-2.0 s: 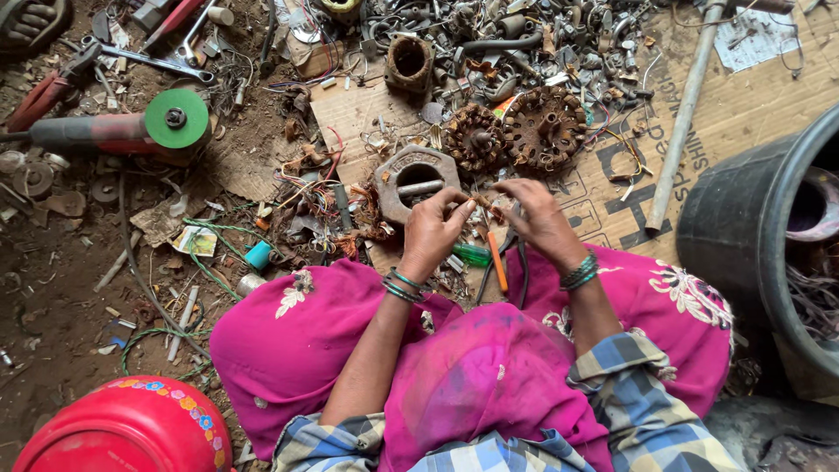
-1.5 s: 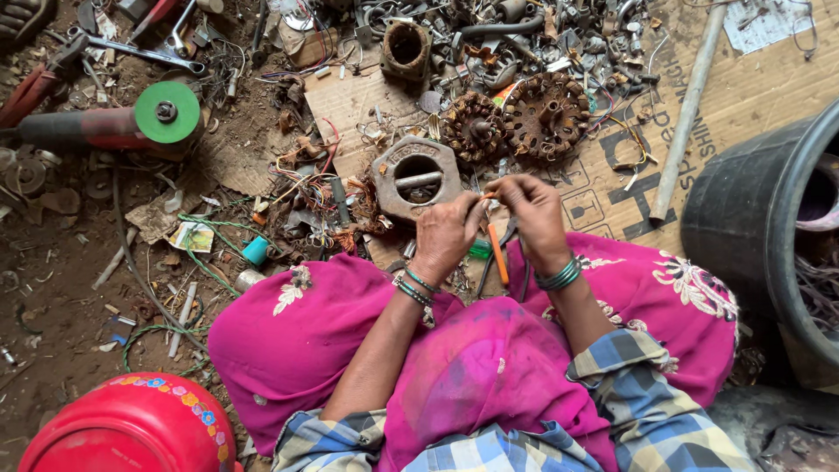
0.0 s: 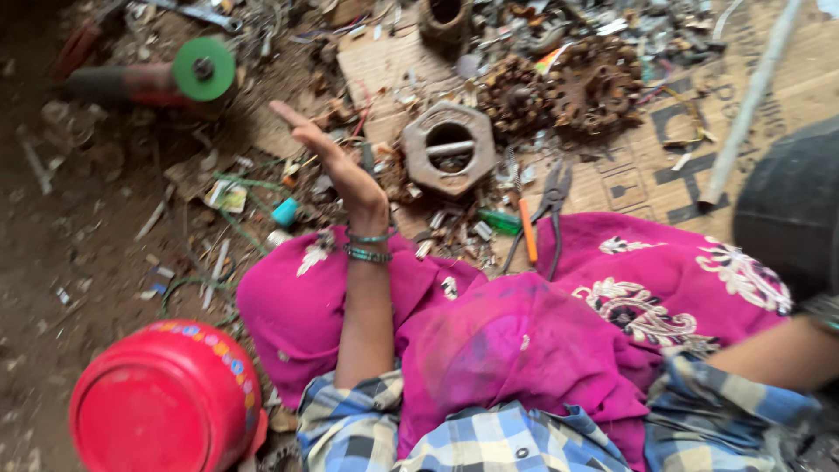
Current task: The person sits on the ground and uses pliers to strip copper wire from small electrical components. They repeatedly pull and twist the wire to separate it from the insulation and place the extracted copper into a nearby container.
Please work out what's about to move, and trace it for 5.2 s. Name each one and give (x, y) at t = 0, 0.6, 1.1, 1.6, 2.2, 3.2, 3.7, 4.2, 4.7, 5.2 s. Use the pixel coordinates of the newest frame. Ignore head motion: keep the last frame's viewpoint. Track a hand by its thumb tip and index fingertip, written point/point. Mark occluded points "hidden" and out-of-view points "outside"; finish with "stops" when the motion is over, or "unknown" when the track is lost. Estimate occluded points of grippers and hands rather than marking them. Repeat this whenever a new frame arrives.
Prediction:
tangled copper winding bundle: hidden hidden hidden (451, 172) (507, 147) (519, 158) (519, 158) (532, 187) (522, 151) (533, 238)
left hand: (300, 143)/(273, 106) (397, 155)/(391, 145) (383, 160)/(382, 150) (438, 151)/(438, 140) (493, 167)/(481, 138) (502, 173)/(497, 159) (488, 171)/(485, 147) (501, 195)/(511, 186) (482, 154)/(487, 140) (520, 206)/(536, 202)
right hand: (723, 203)/(718, 188) (720, 202)/(713, 190) (606, 136)/(598, 128) (509, 192)/(508, 158) (531, 170)/(521, 159) (531, 167)/(528, 158) (516, 192)/(510, 196) (548, 183)/(557, 178) (548, 192)/(551, 183) (598, 153)/(602, 152)

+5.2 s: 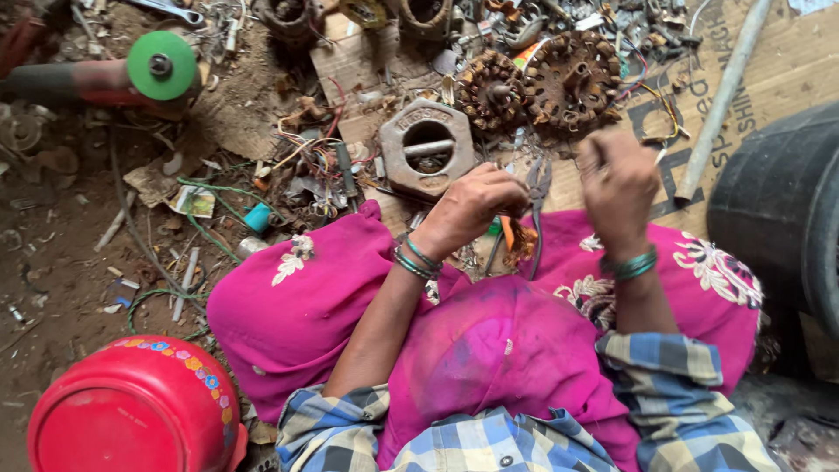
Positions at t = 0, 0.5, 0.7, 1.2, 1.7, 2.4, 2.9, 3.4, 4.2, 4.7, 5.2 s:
tangled copper winding bundle: (519, 233) (459, 152) (483, 125) (539, 198) (523, 185) (536, 244) (526, 198) (518, 190) (512, 193) (513, 199) (525, 224)
left hand: (505, 201)/(521, 196) (442, 137)/(437, 125) (465, 152)/(462, 143) (536, 242)/(538, 203) (504, 168)/(512, 186) (529, 195)/(536, 237) (535, 203)/(528, 177) (527, 197)/(515, 171) (497, 161)/(500, 157) (504, 166)/(499, 168) (517, 183)/(502, 190)
right hand: (581, 145)/(585, 144) (536, 212)/(530, 206) (576, 173)/(564, 176) (603, 167)/(587, 157) (612, 134)/(596, 146) (589, 134)/(579, 146) (588, 145)/(580, 140) (538, 169)/(522, 173) (535, 168)/(521, 163) (526, 200)/(534, 190) (524, 194)/(544, 193)

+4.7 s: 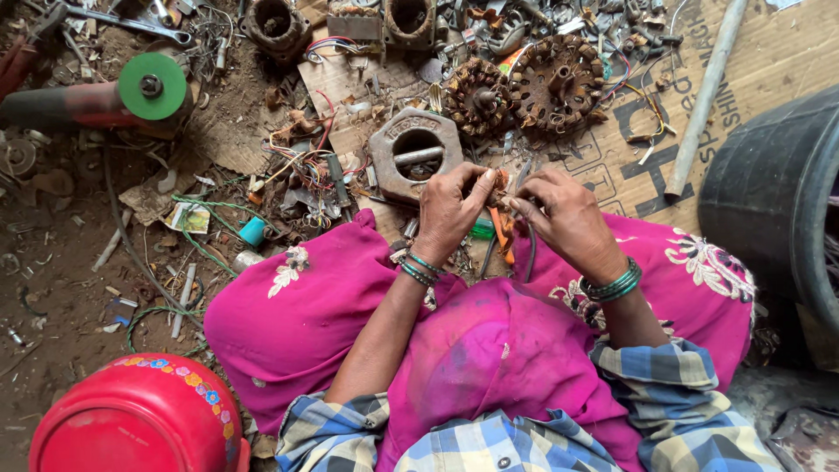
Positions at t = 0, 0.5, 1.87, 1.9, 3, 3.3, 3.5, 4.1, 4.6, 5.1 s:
tangled copper winding bundle: (502, 206) (515, 230) (517, 213) (517, 214) (520, 216) (506, 181) (502, 181) (509, 164) (506, 168) (525, 158)
left hand: (492, 173)/(488, 175) (506, 190)/(492, 197) (507, 183)/(507, 186) (506, 181)/(506, 185) (497, 193)/(502, 194) (476, 165)/(479, 167) (478, 164)/(480, 162) (504, 173)/(490, 165) (485, 169)/(489, 197) (500, 178)/(477, 135)
right hand: (515, 206)/(522, 196) (513, 201)/(533, 199) (543, 199)/(539, 205) (543, 199)/(538, 204) (520, 213)/(511, 209) (545, 167)/(527, 166) (555, 160)/(535, 164) (529, 170)/(516, 193) (508, 186)/(517, 190) (554, 152)/(538, 175)

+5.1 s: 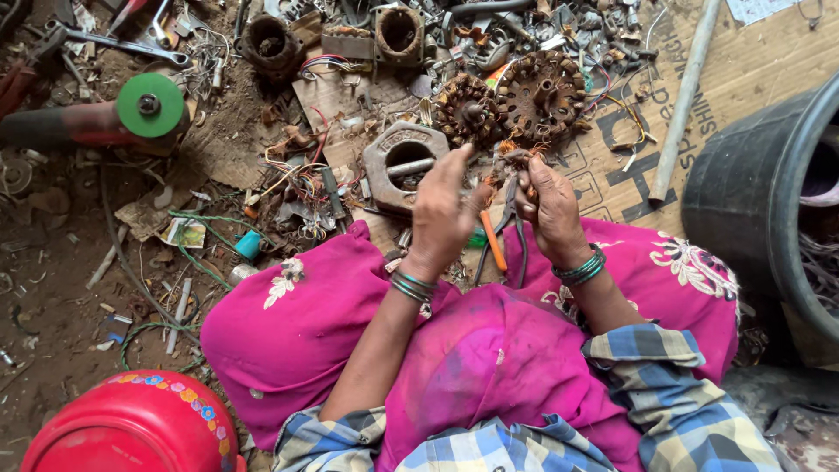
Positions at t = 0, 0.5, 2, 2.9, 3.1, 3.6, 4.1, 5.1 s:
tangled copper winding bundle: (511, 168) (497, 172) (505, 195) (448, 182) (481, 185) (488, 182) (488, 181) (461, 186)
left hand: (486, 187)/(462, 146) (491, 188)/(476, 171) (489, 219)/(466, 141) (439, 162)/(455, 164) (454, 166)/(442, 137) (471, 183)/(461, 148) (465, 174)/(466, 155) (428, 164)/(434, 162)
right hand: (538, 160)/(524, 183) (519, 177)/(503, 194) (507, 188)/(487, 182) (469, 214)/(472, 193) (488, 192)/(486, 185) (490, 193)/(507, 156) (483, 191)/(504, 158) (467, 204)/(487, 174)

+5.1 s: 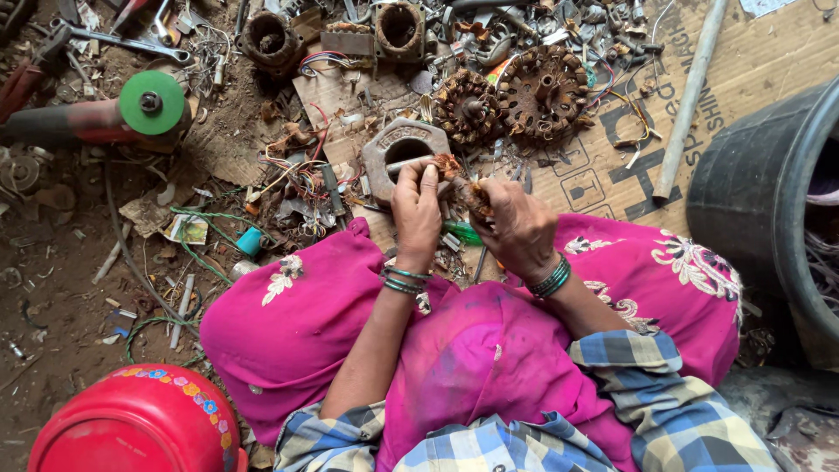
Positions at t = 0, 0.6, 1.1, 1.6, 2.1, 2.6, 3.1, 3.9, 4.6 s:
tangled copper winding bundle: (464, 186) (497, 175) (461, 176) (487, 180) (465, 186) (489, 182) (468, 204) (561, 136) (465, 205)
left hand: (432, 164)/(438, 162) (463, 171)/(456, 159) (457, 174)/(457, 161) (476, 185)/(479, 174) (444, 177)/(450, 175) (481, 209)/(475, 184) (479, 225)/(458, 224) (409, 266)/(421, 274) (435, 218)/(430, 207)
right hand: (470, 205)/(490, 175) (492, 185)/(524, 160) (469, 221)/(494, 176) (478, 204)/(473, 174) (474, 210)/(458, 205) (489, 204)/(481, 187) (479, 234)/(476, 215) (529, 147)/(507, 156) (478, 209)/(455, 195)

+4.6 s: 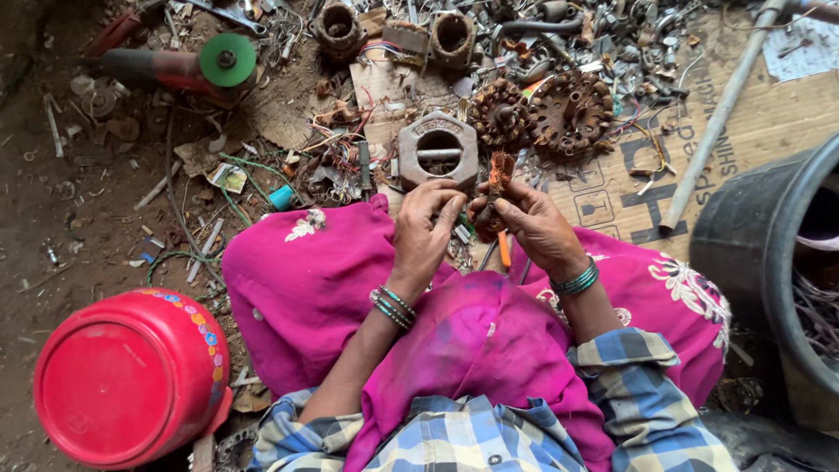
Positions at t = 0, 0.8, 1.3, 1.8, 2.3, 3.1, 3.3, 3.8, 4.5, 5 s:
tangled copper winding bundle: (490, 197) (468, 225) (471, 205) (477, 212) (463, 223) (467, 210) (487, 203) (506, 194) (523, 181) (530, 198)
left hand: (462, 203)/(459, 193) (447, 200)/(474, 203) (477, 211)/(465, 191) (476, 214)/(465, 189) (455, 201)/(465, 210) (466, 202)/(457, 201) (489, 196)/(474, 197) (504, 175)/(493, 179) (521, 183)/(507, 164) (517, 182)/(512, 185)
right hand: (502, 202)/(483, 189) (517, 201)/(517, 167) (508, 196)/(501, 188) (500, 222)/(488, 232) (481, 229)/(481, 210) (485, 219)/(489, 205) (497, 212)/(504, 205) (506, 205)/(515, 201) (536, 193)/(530, 181) (534, 190)/(537, 175)

